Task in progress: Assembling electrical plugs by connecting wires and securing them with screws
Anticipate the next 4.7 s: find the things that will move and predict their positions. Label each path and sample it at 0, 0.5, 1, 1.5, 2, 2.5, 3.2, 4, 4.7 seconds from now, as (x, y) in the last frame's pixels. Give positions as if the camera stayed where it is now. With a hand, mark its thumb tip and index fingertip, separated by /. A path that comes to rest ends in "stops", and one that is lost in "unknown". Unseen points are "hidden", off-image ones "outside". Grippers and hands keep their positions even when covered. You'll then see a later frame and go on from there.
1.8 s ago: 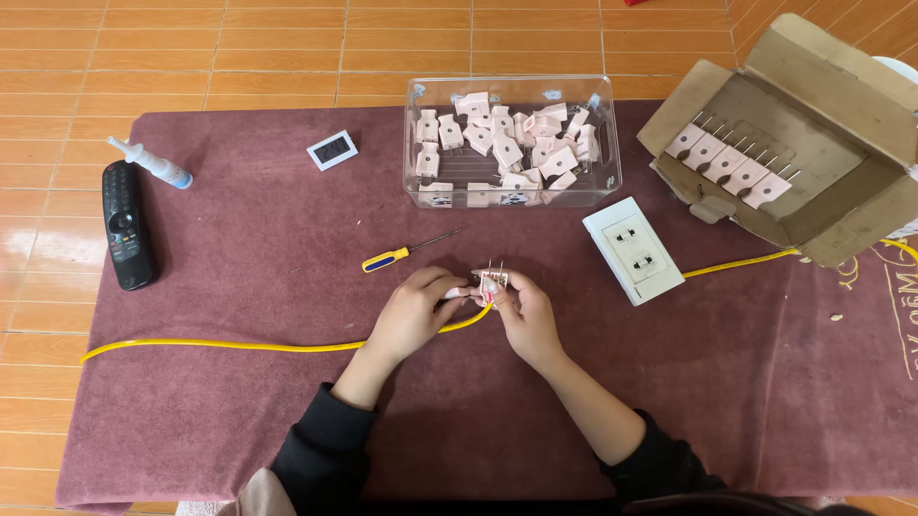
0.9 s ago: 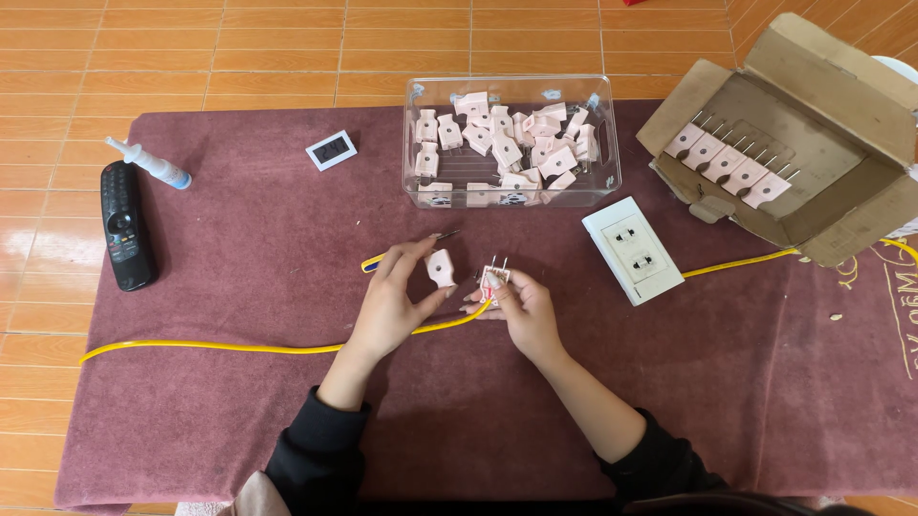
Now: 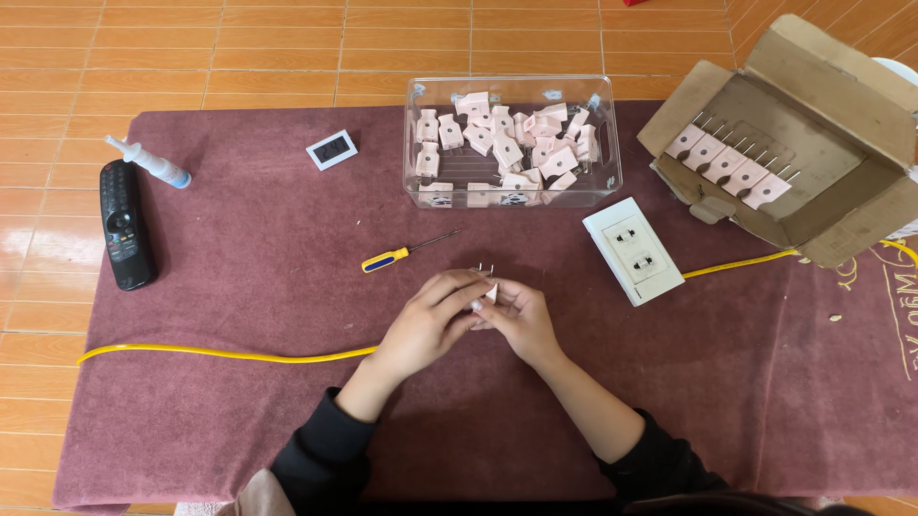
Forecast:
pink plug with yellow cord: (486, 292) (511, 275) (494, 285) (501, 278) (500, 272) (502, 269) (448, 337) (452, 325) (498, 271)
yellow and blue screwdriver: (403, 252) (408, 250) (411, 251) (434, 271) (434, 270) (426, 259) (481, 280) (439, 273) (431, 264)
small metal screw: (477, 274) (477, 274) (477, 274) (477, 267) (494, 272) (495, 279) (497, 290) hidden hidden
left hand: (484, 316)/(492, 285) (394, 273)/(403, 249) (412, 263)/(408, 247) (431, 277)/(427, 263) (411, 269)/(417, 261) (394, 250)/(406, 246) (460, 288)/(466, 272) (420, 264)/(430, 264) (404, 252)/(419, 255)
right hand: (478, 305)/(478, 281) (501, 273)/(500, 270) (486, 291)/(492, 290) (493, 284)/(496, 276) (491, 284)/(492, 273) (499, 277)/(497, 270) (450, 355)/(452, 341) (457, 344)/(456, 327) (497, 282)/(491, 270)

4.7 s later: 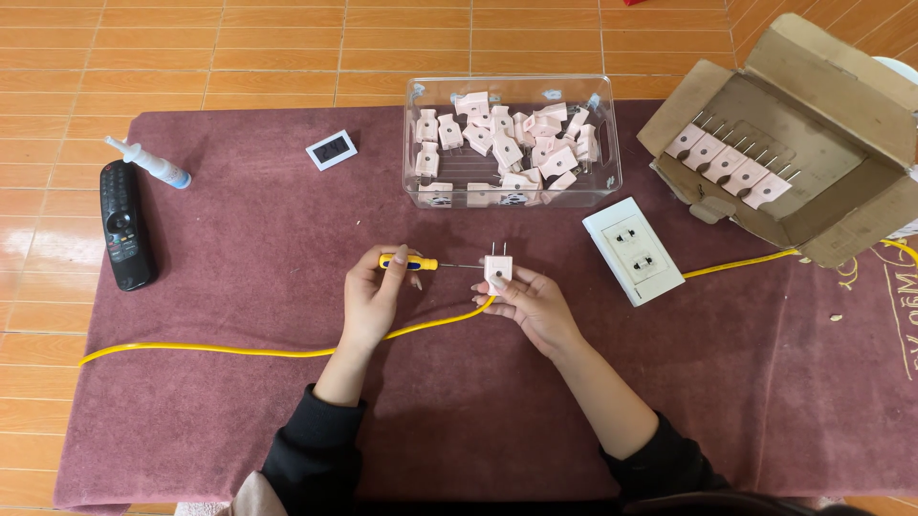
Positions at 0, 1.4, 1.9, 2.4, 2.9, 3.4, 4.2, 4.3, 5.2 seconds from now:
pink plug with yellow cord: (498, 271) (511, 255) stops
yellow and blue screwdriver: (430, 264) (450, 291) (446, 276) stops
left hand: (404, 252)/(418, 254) (445, 295)/(451, 289) (441, 287)/(457, 278) (434, 275)/(441, 256) (447, 287)/(465, 272) (452, 286)/(451, 250) (445, 291)/(466, 288) (446, 289)/(447, 249) (432, 275)/(427, 235)
right hand: (496, 281)/(491, 269) (504, 269)/(509, 259) (506, 270)/(517, 256) stops

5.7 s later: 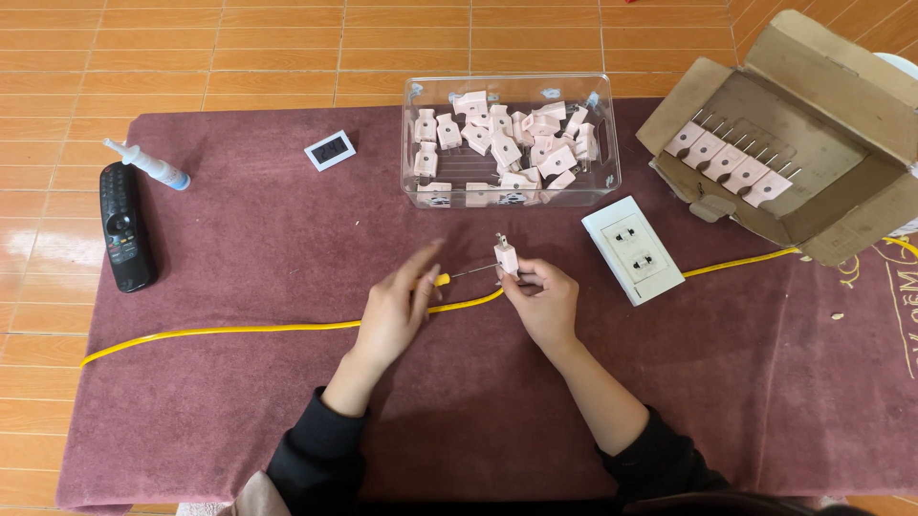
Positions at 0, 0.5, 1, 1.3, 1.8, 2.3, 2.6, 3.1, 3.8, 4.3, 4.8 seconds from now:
yellow and blue screwdriver: (445, 278) (445, 278) (450, 276) (447, 287) (452, 287) (451, 277) (451, 276) (453, 282) (446, 275) (445, 273) (416, 272)
left hand: (435, 276)/(441, 245) (436, 276)/(451, 255) (446, 289)/(451, 268) (444, 293)/(444, 281) (447, 293)/(447, 284) (441, 292)/(459, 279) (441, 286)/(457, 271) (446, 299)/(464, 299) (448, 286)/(449, 255) (445, 288)/(447, 293) (463, 312)/(467, 307)
right hand: (501, 277)/(512, 260) (504, 274)/(518, 263) (508, 269)/(518, 255) (507, 266)/(515, 252) (503, 266)/(511, 252) (507, 271)/(521, 256) (508, 271)/(521, 256) (507, 275)/(517, 261) (505, 276)/(515, 265) (506, 271)/(516, 262) (518, 263)/(517, 246)

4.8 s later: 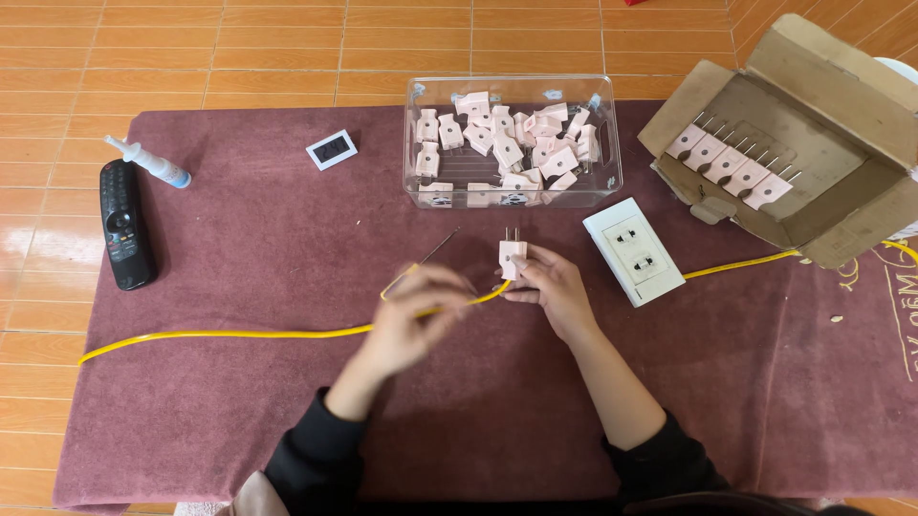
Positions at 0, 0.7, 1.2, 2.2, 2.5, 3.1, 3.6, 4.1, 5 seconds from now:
pink plug with yellow cord: (512, 258) (480, 303) (466, 283) (482, 289) stops
white socket box with yellow cord: (634, 251) (634, 251) (583, 257) (492, 295) stops
left hand: (464, 311)/(468, 306) (484, 317)/(483, 287) (463, 289)/(460, 266) (482, 296)/(484, 274) (482, 302)/(490, 275) (483, 330)/(478, 262) (480, 329)/(473, 254) (483, 325)/(481, 263) (481, 324)/(480, 263)
right hand: (519, 263)/(518, 246) (488, 295)/(484, 291) (563, 286)/(614, 225) (470, 321)/(480, 261) (474, 328)/(483, 255) (485, 338)/(487, 247) stops

